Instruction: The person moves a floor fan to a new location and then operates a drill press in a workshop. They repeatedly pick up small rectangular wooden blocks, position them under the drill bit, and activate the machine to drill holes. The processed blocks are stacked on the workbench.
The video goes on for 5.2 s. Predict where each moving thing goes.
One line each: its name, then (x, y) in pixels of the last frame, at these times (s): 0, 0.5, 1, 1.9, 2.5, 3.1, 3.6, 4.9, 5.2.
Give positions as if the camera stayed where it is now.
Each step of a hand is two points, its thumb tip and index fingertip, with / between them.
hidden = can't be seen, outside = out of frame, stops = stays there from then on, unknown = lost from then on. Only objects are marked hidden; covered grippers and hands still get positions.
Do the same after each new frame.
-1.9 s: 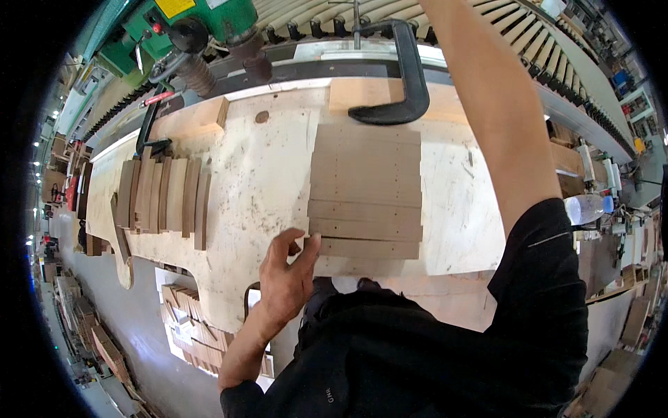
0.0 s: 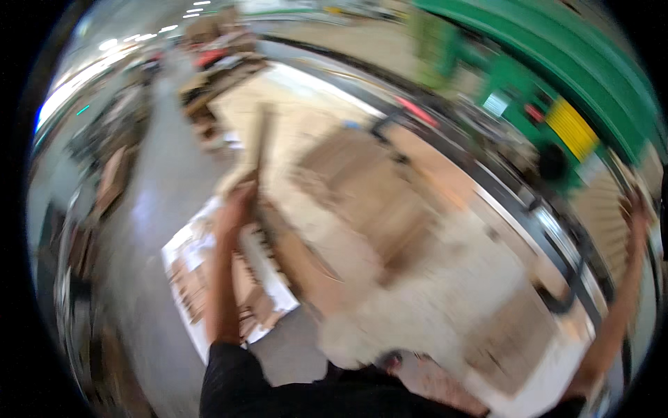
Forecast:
stack of drilled wooden blocks: (509, 340) (509, 340) (509, 329) (509, 335) (515, 349) (522, 359) (531, 365) (547, 371) (551, 369)
long dark wooden strip: (260, 152) (496, 338) (506, 320) (519, 321) (534, 341) (545, 359) (548, 367) (553, 376) (551, 377)
left hand: (256, 196)/(258, 187) (450, 320)/(455, 303) (479, 309)/(483, 298) (495, 300)/(492, 287) (503, 317)/(502, 302) (508, 332)/(506, 318) (515, 342)/(516, 326) (539, 342)/(539, 329) (541, 343)/(543, 331)
right hand: (635, 195)/(633, 185) (570, 343)/(565, 333) (553, 348)/(540, 329) (557, 351)/(543, 323) (559, 363)/(548, 338) (563, 362)/(552, 343) (569, 368)/(559, 349) outside (545, 416)/(548, 412)

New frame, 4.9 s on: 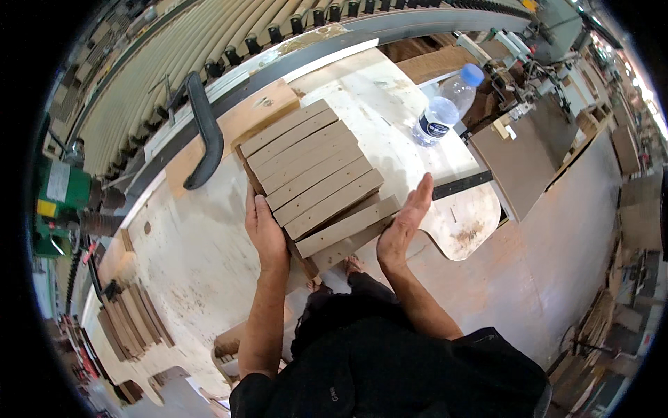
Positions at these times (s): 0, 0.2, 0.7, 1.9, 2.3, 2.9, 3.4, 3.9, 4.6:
stack of drilled wooden blocks: (315, 183) (311, 176) (317, 175) (323, 167) (320, 171) (319, 169) (318, 171) (317, 168) (310, 184)
long dark wooden strip: (274, 216) (271, 216) (280, 210) (280, 207) (274, 214) (270, 211) (263, 213) (262, 210) (253, 223)
left hand: (258, 195)/(256, 180) (257, 195)/(258, 176) (265, 194)/(261, 180) (272, 201)/(267, 186) (324, 262)/(279, 232) (318, 259)/(278, 230) (311, 265)/(272, 238) (316, 266)/(275, 239) (322, 281)/(282, 255)
right hand: (412, 210)/(430, 179) (405, 196)/(421, 172) (409, 191)/(418, 172) (371, 106)/(335, 112) (377, 106)/(340, 113) (375, 110)/(336, 113) (366, 97)/(333, 101) (357, 92)/(335, 88) (239, 141)/(271, 116)

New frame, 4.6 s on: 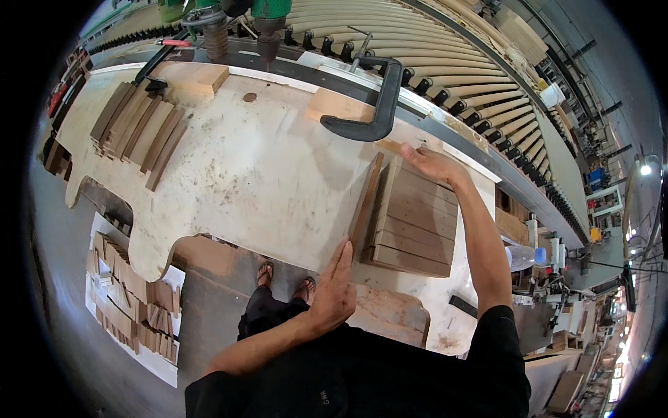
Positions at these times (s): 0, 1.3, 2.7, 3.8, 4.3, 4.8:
long dark wooden strip: (364, 204) (74, 160) (91, 132) stops
small rectangular wooden block: (162, 140) (162, 140) (175, 138) (217, 117) (255, 86) (259, 86)
left hand: (345, 285)/(346, 242) (74, 202)/(70, 179) (167, 160)/(159, 151) (215, 132)/(214, 127) (241, 86)/(251, 81) (239, 89)/(240, 84)
right hand: (403, 148)/(413, 153) (429, 88)/(426, 92) outside outside outside outside

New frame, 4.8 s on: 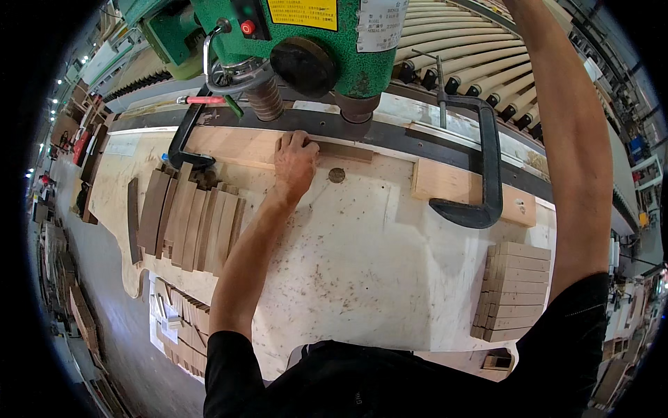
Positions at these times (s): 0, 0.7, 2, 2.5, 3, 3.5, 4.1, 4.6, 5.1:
small rectangular wooden block: (336, 150) (333, 151) (351, 155) (366, 158) (372, 160) (368, 157) (411, 285) (452, 284) (476, 284)
drill press feed handle: (440, 25) (431, 58) (447, 28) (427, 47) (386, 81) hidden hidden hidden hidden
left hand: (311, 156)/(311, 150) (308, 151)/(305, 149) (333, 155)/(325, 147) (337, 157)/(332, 151) (338, 160)/(335, 156) (333, 157)/(333, 154) (378, 313)/(380, 293) (432, 314)/(431, 285) (461, 323)/(462, 292)
right hand: outside (450, 80)/(454, 71) (484, 41)/(483, 35) (459, 71)/(463, 62) (373, 88)/(382, 76) (469, 58)/(468, 53) (472, 35)/(469, 33) (469, 32)/(463, 29) (473, 34)/(468, 27)

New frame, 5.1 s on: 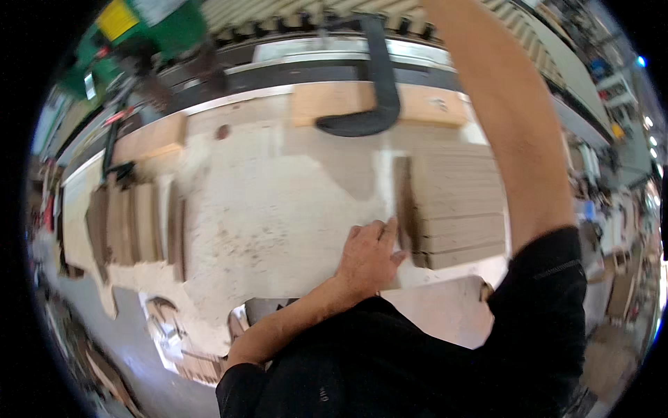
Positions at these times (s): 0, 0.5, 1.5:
small rectangular wooden block: (172, 222) (179, 208) (235, 109)
left hand: (402, 255)/(392, 218) (183, 235)/(172, 231) (218, 121)/(217, 116)

